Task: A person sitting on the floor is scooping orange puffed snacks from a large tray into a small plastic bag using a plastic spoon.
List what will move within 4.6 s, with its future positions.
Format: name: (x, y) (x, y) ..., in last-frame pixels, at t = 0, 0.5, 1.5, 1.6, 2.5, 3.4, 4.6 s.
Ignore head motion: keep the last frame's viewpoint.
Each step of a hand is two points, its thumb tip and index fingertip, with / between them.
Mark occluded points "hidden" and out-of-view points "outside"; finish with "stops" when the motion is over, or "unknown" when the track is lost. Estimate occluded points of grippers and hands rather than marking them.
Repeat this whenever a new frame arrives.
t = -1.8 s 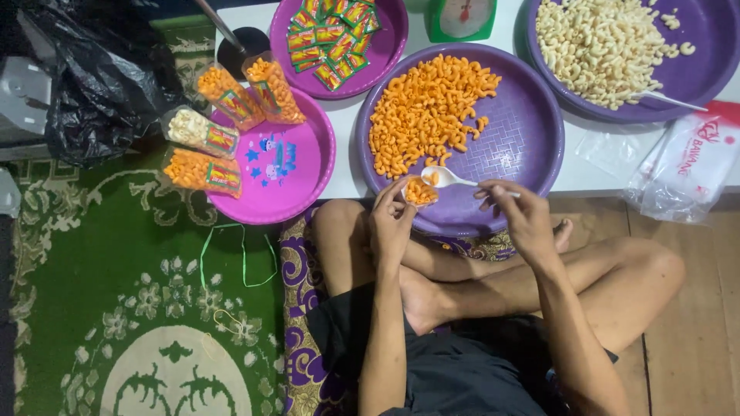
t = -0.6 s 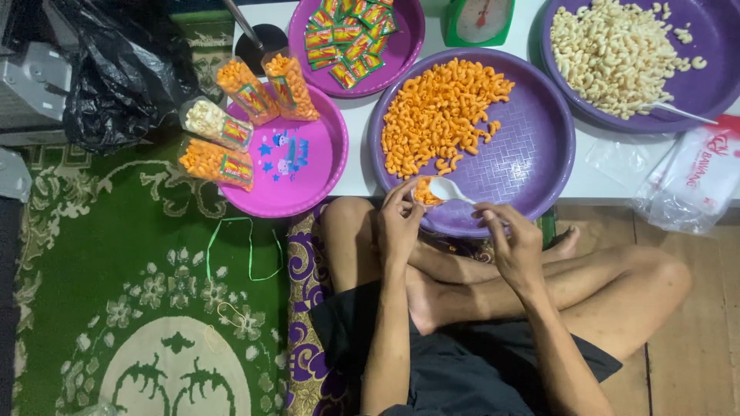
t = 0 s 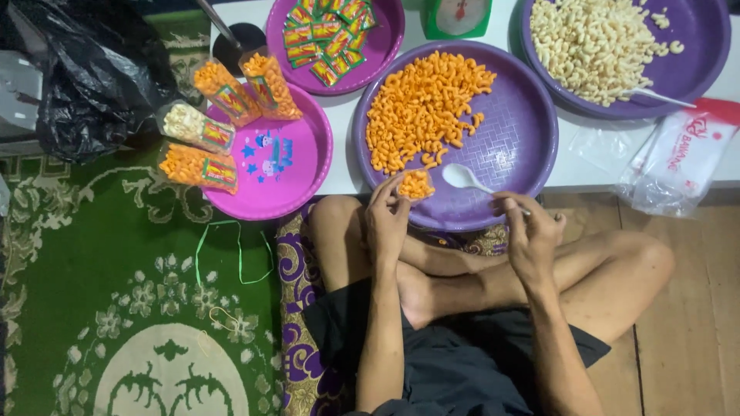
white plastic spoon: (483, 188) (454, 199) (444, 195) (442, 194) (453, 142) (469, 147) (455, 189)
right hand: (511, 202)/(495, 194) (474, 206)/(458, 202) (472, 199)/(457, 197) (467, 197)/(453, 194) (467, 137)/(452, 138) (497, 150)/(483, 146) (481, 192)/(465, 191)

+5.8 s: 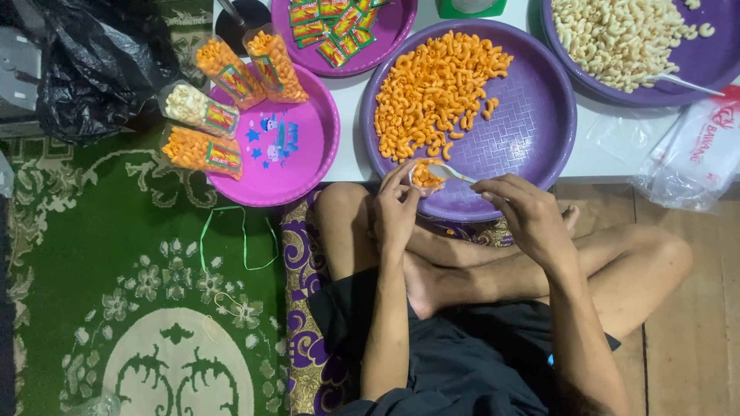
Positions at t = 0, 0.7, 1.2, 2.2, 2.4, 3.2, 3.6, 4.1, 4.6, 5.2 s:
white plastic spoon: (465, 179) (467, 175) (529, 156) (509, 126) (510, 113) (486, 125) (509, 110) (477, 123) (497, 129) (462, 170)
right hand: (487, 197)/(475, 188) (490, 183)/(475, 182) (557, 156)/(540, 159) (530, 119)/(514, 126) (524, 107)/(512, 114) (516, 130)/(501, 128) (515, 126)/(507, 119) (504, 126)/(490, 124) (532, 136)/(517, 134) (480, 186)/(467, 179)

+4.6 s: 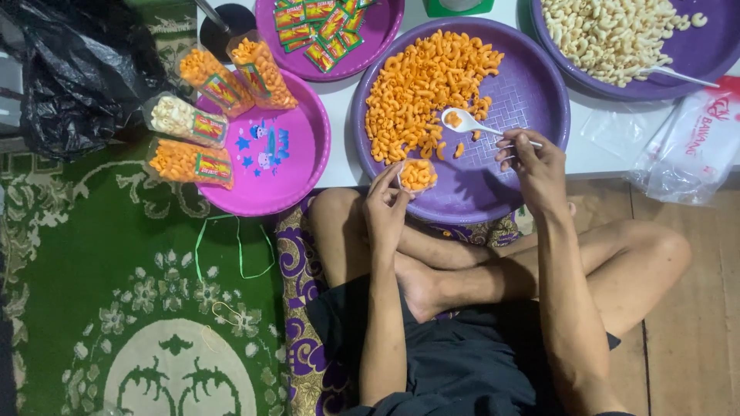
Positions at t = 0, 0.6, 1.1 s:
white plastic spoon: (487, 129) (451, 174) (460, 174)
right hand: (522, 136)/(507, 134) (471, 189)/(457, 183) (490, 190)/(472, 183)

